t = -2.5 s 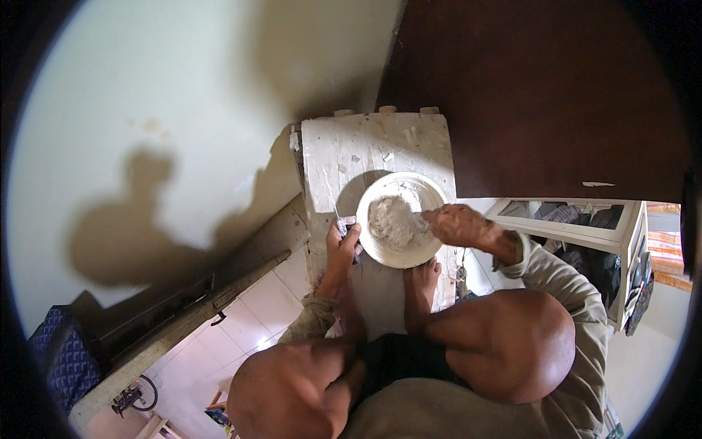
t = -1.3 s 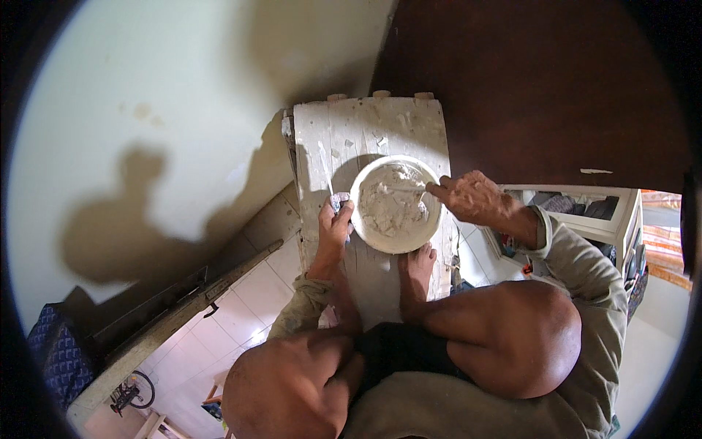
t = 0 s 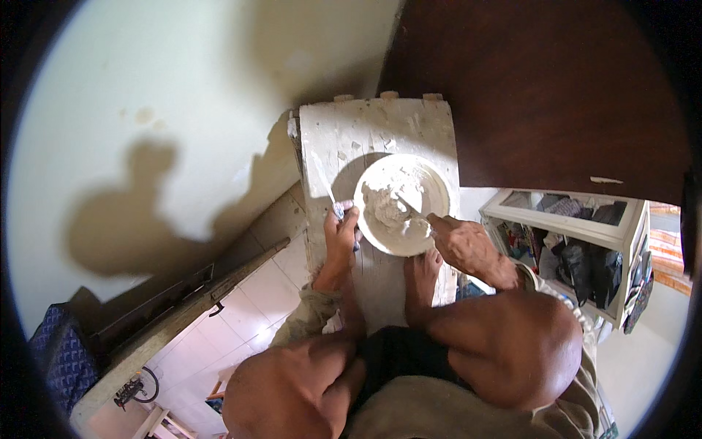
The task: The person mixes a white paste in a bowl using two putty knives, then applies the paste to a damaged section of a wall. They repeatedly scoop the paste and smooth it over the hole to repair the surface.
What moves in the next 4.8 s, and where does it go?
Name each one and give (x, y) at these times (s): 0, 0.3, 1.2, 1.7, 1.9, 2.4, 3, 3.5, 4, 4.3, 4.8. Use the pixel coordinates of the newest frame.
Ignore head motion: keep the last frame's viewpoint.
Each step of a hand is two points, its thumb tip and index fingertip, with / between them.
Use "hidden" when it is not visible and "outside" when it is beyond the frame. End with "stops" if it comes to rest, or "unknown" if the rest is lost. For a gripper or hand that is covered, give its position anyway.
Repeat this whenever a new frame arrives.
wide putty knife: (421, 216) (440, 209) (420, 214) (418, 214) (418, 215) (427, 236) (412, 227) (438, 235) (418, 219) (432, 228) (442, 222)
narrow putty knife: (333, 201) (340, 198) (327, 200) (326, 199) (327, 195) (353, 239) (385, 239) (386, 231) (387, 232) (382, 221) (371, 233)
left hand: (357, 209)/(355, 206) (359, 208)/(357, 206) (345, 205)/(343, 204) (344, 207)/(343, 204) (344, 208)/(343, 207) (344, 268)/(334, 250) (381, 267)/(380, 244) (386, 250)/(386, 234) (383, 256)/(384, 239) (383, 243)/(383, 230) (363, 261)/(368, 245)
right hand: (440, 233)/(439, 222) (456, 221)/(457, 215) (430, 231)/(431, 221) (427, 234)/(428, 221) (432, 237)/(428, 222) (437, 234)/(424, 230) (418, 243)/(416, 228) (453, 251)/(445, 237) (427, 235)/(420, 221) (446, 249)/(440, 235) (458, 241)/(449, 227)

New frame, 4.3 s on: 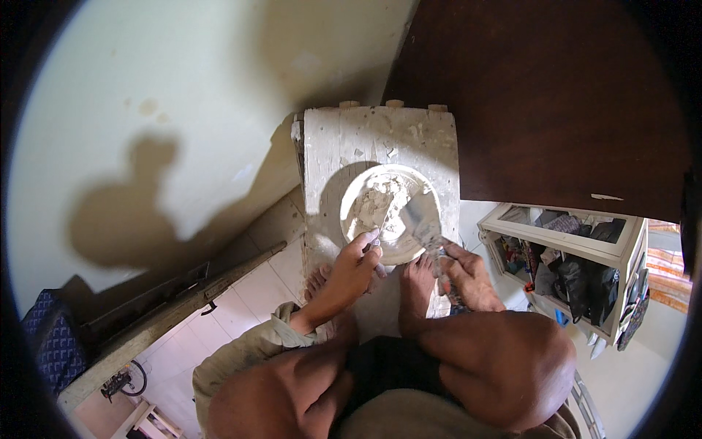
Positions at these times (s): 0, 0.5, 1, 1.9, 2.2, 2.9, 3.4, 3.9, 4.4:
wide putty knife: (431, 238) (442, 233) (445, 234) (437, 226) (429, 235) (415, 232) (426, 230) (425, 241) (423, 234)
narrow putty knife: (381, 229) (370, 241) (372, 244) (361, 249) (358, 250) (370, 255) (360, 248) (365, 253) (366, 253)
left hand: (381, 251)/(381, 238) (360, 269)/(366, 253) (362, 276)/(367, 253) (350, 279)/(346, 254) (354, 276)/(349, 251) (360, 286)/(363, 260) (350, 279)/(349, 253) (356, 281)/(354, 256) (353, 285)/(352, 257)
right hand: (444, 260)/(438, 246) (457, 253)/(448, 238) (458, 263)/(450, 248) (455, 253)/(450, 234) (463, 314)/(456, 289) (435, 267)/(427, 236) (447, 257)/(440, 237) (442, 259)/(435, 244) (460, 337)/(449, 317)

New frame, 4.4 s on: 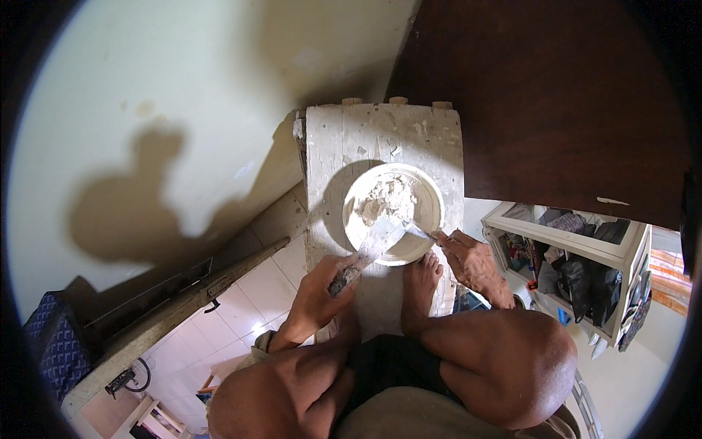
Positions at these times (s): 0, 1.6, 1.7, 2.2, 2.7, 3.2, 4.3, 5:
wide putty knife: (424, 235) (438, 238) (439, 241) (432, 243) (438, 237) (444, 233) (425, 255) (432, 258)
left hand: (354, 286)/(353, 258) (353, 287)/(349, 260) (355, 288)/(351, 263) (352, 293)/(354, 263) (351, 290)/(348, 262) (353, 291)/(351, 264) (361, 276)/(350, 253) (335, 273)/(349, 258)
right hand: (461, 338)/(450, 318) (461, 248)/(436, 265) (456, 251)/(435, 265) (449, 248)/(439, 259) (453, 243)/(435, 250) (460, 246)/(430, 261) (446, 267)/(436, 271) (451, 268)/(441, 266)

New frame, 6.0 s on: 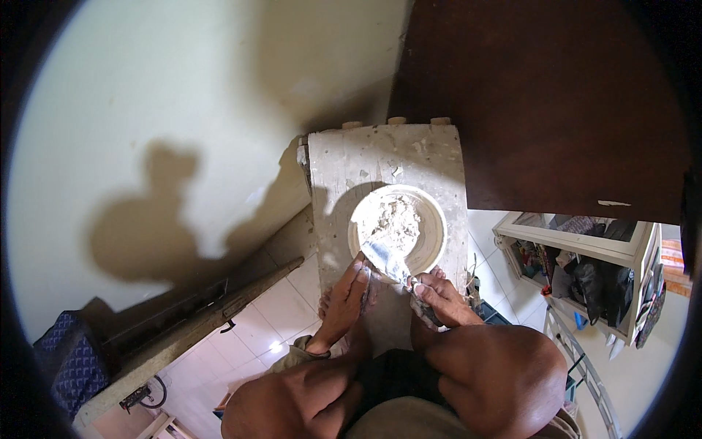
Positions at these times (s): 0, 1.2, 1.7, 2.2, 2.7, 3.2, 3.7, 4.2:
wide putty knife: (400, 272) (410, 258) (440, 242) (417, 241) (408, 236) (429, 239) (484, 123) hidden
narrow putty knife: (365, 263) (365, 254) (326, 230) (340, 226) (343, 225) (334, 225) (256, 188) hidden
left hand: (363, 273)/(369, 257) (355, 279)/(357, 257) (339, 257)/(327, 237) (355, 247)/(345, 232) (353, 245)/(346, 230) (345, 247)/(338, 232) (268, 220)/(253, 198) unknown
right hand: (418, 290)/(407, 285) (427, 275)/(419, 276) (459, 253)/(463, 241) (436, 245)/(441, 241) (420, 243)/(415, 224) (445, 244)/(439, 235) (525, 160)/(499, 146) unknown

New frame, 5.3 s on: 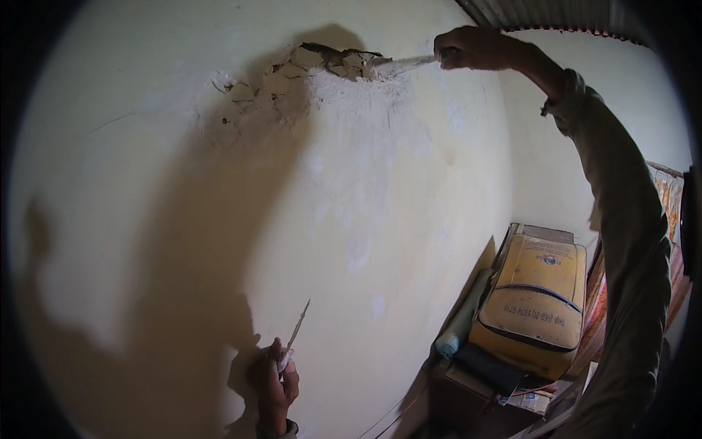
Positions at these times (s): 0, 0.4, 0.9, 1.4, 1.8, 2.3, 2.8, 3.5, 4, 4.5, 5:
wide putty knife: (418, 61) (394, 42) (388, 17) (426, 20) (399, 47) (411, 64) (439, 89) (388, 40) (426, 52) (410, 75) (449, 118)
narrow putty knife: (291, 344) (298, 359) (304, 367) (291, 361) (281, 367) (276, 359) (274, 353) (279, 350) (279, 351) (272, 353) (272, 354)
left hand: (288, 362)/(277, 339) (294, 368)/(279, 352) (291, 370)/(282, 354) (287, 366)/(274, 352) (286, 365)/(275, 355) (282, 369)/(273, 369) (279, 365)/(272, 366) (285, 363)/(276, 348) (286, 360)/(278, 360) (283, 364)/(271, 361) (282, 362)/(277, 363)
right hand: (447, 67)/(449, 58) (410, 27)/(403, 22) (397, 1)/outside (444, 25)/(446, 29) (418, 45)/(418, 52) (423, 70)/(424, 75) (450, 98)/(452, 104) (409, 41)/(407, 43) (445, 61)/(444, 69) (429, 81)/(430, 86) (460, 127)/(464, 138)

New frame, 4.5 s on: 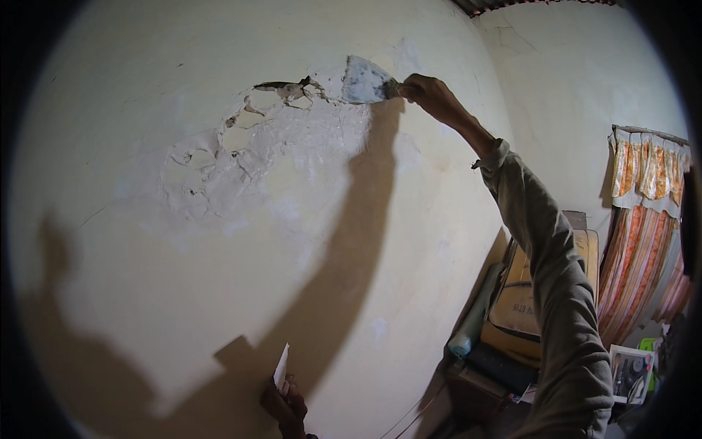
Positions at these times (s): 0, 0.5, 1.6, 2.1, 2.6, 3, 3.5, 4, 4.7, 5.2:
wide putty knife: (381, 86) (431, 122) outside outside outside outside outside outside (468, 397) (390, 125)
narrow putty knife: (281, 376) (279, 378) outside outside outside outside outside outside outside (291, 378)
left hand: (291, 386)/(281, 383) (289, 386)/(286, 385) outside outside outside outside outside outside outside (295, 392)/(273, 374)
right hand: (402, 89)/(405, 92) (444, 130)/(450, 140) outside outside outside outside outside outside (476, 422)/(479, 398) (431, 135)/(433, 120)

